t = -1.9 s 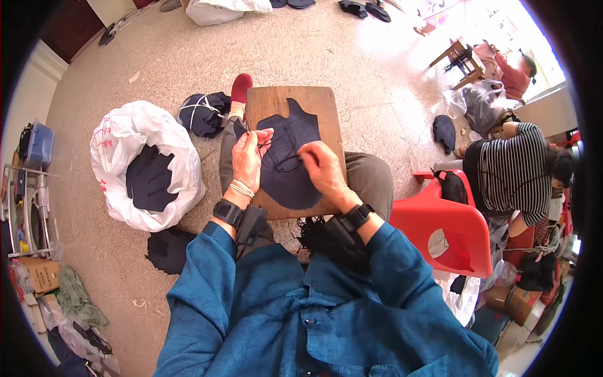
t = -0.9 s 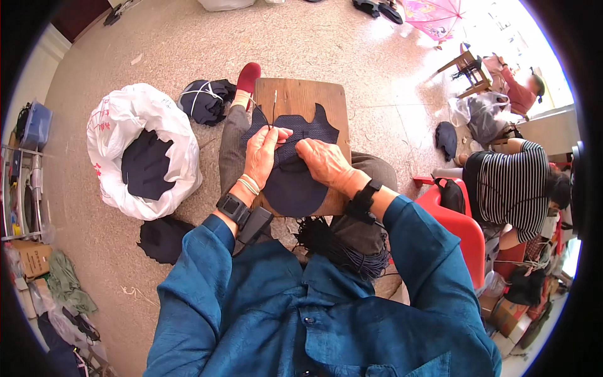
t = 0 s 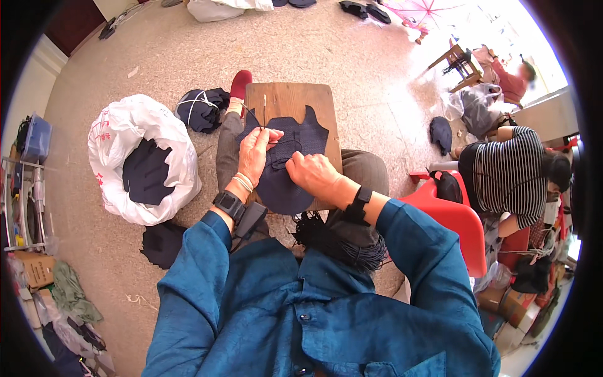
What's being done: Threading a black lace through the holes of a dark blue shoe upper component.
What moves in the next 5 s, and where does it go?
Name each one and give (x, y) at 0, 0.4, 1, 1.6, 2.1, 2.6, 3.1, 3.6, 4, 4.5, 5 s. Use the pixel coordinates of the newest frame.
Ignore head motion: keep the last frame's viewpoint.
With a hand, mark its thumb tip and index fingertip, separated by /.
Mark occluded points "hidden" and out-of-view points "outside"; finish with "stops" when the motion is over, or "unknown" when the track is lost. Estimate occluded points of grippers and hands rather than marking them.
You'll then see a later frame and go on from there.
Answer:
black lace: (282, 158) (285, 153) (284, 158) (294, 156) (304, 127) (300, 140) (299, 121) (300, 146) (308, 138) (309, 132) (305, 141)
left hand: (266, 127)/(278, 134) (270, 128)/(280, 136) (266, 126)/(280, 133) (282, 143)/(292, 153) (301, 135)/(303, 133) (300, 214)/(311, 187) (298, 217)/(310, 190) (299, 215)/(309, 188) (294, 203)/(291, 170) (311, 136)/(314, 141) (322, 97)/(322, 109)
right hand: (298, 171)/(300, 168) (305, 164)/(307, 161) (295, 130)/(301, 115) (299, 133)/(287, 135) (303, 124)/(290, 121) (307, 81)/(297, 84) (299, 51)/(293, 54) (270, 102)/(263, 110) (313, 93)/(302, 98) (328, 114)/(314, 110) (297, 160)/(294, 147)

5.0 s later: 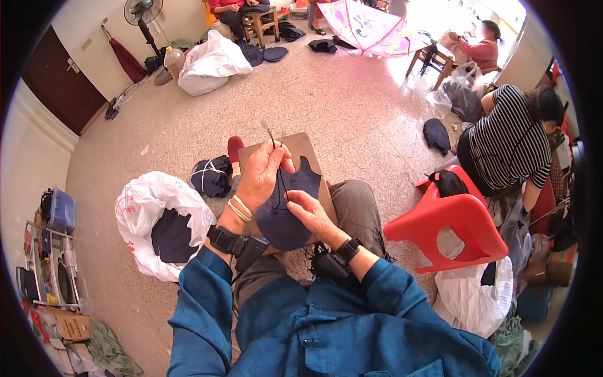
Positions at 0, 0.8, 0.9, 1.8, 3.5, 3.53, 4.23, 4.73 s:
black lace: (280, 187) (279, 187) (280, 188) (281, 188) (286, 189) (286, 188) (286, 205) (288, 205)
left hand: (282, 149)/(287, 158) (283, 143)/(290, 152) (284, 144)/(291, 153) (285, 150)/(292, 156) (284, 155)/(290, 158) (280, 154)/(286, 157) (226, 176)/(234, 173) (266, 199)/(266, 196)
right hand: (288, 203)/(285, 194) (290, 188)/(284, 179) (291, 188)/(284, 180) (305, 188)/(298, 186) (289, 185)/(289, 184) (291, 185)/(292, 184) (339, 172)/(330, 170) (335, 170)/(328, 173)

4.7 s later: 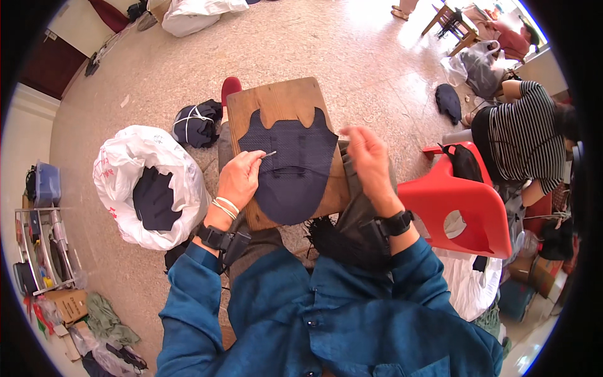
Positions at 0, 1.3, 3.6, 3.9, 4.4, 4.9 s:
black lace: (288, 170) (278, 169) (303, 165) stops
left hand: (260, 159)/(261, 155) (261, 168)/(259, 170) (299, 170)/(297, 158) (301, 171)/(298, 157) (296, 164)/(296, 155) (293, 160)/(289, 158)
right hand: (352, 131)/(342, 132) (292, 165)/(283, 155) (319, 162)/(321, 162) (312, 159)/(314, 159) (313, 161)/(311, 153) (313, 160)/(315, 159)

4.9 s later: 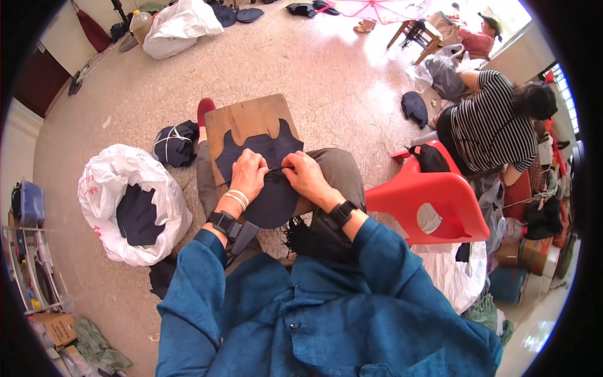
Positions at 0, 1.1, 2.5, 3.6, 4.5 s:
black lace: (274, 172) (280, 170) (257, 177) stops
left hand: (266, 170)/(262, 168) (263, 167)/(263, 166) (245, 177)/(242, 177) (252, 174)/(248, 175) (249, 178)/(245, 178)
right hand: (284, 168)/(286, 167) (288, 162)/(285, 161) (275, 177)/(272, 173) (269, 171)/(269, 166) (267, 172)/(269, 169)

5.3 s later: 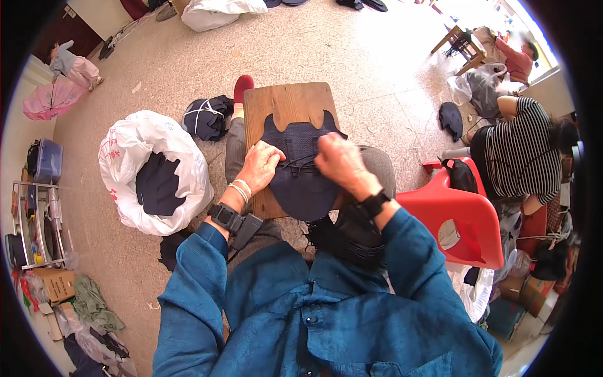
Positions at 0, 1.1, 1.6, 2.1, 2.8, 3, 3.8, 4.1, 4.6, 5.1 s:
black lace: (301, 164) (322, 155) (309, 162) (308, 162) (307, 161) (307, 162) (292, 163) (288, 164) (302, 167) (302, 169)
left hand: (278, 156)/(279, 158) (304, 187)/(316, 177) (276, 153)/(280, 151) (264, 140)/(268, 137) (273, 152)/(272, 155) (278, 160)/(275, 161) (279, 158)/(276, 159) (278, 156)/(275, 155) (285, 155)/(280, 155) (285, 156)/(281, 155)
right hand: (325, 152)/(330, 148) (354, 124)/(353, 128) (342, 132)/(341, 130) (347, 126)/(341, 124) (349, 132)/(341, 129) (336, 144)/(329, 145) (307, 166)/(305, 162) (303, 168)/(302, 167) (331, 155)/(326, 152) (333, 158)/(332, 159)

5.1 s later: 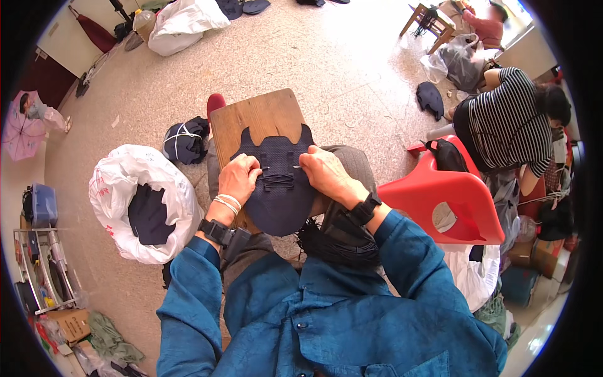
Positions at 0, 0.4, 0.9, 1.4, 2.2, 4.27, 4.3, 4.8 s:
black lace: (278, 180) (276, 181) (286, 177) (288, 171) (296, 169) (265, 177) stops
left hand: (259, 170)/(255, 170) (259, 169)/(255, 165) (285, 175)/(285, 164) (285, 170)/(282, 163) (284, 165)/(284, 163) (257, 172)/(255, 171) (259, 171)/(257, 171) (262, 175)/(259, 174)
right hand: (307, 163)/(306, 165) (303, 165)/(303, 166) (301, 166)/(301, 168) (297, 165)/(294, 159) (306, 160)/(299, 156) (276, 169)/(275, 166) (275, 170)/(275, 167) (272, 176)/(275, 172)

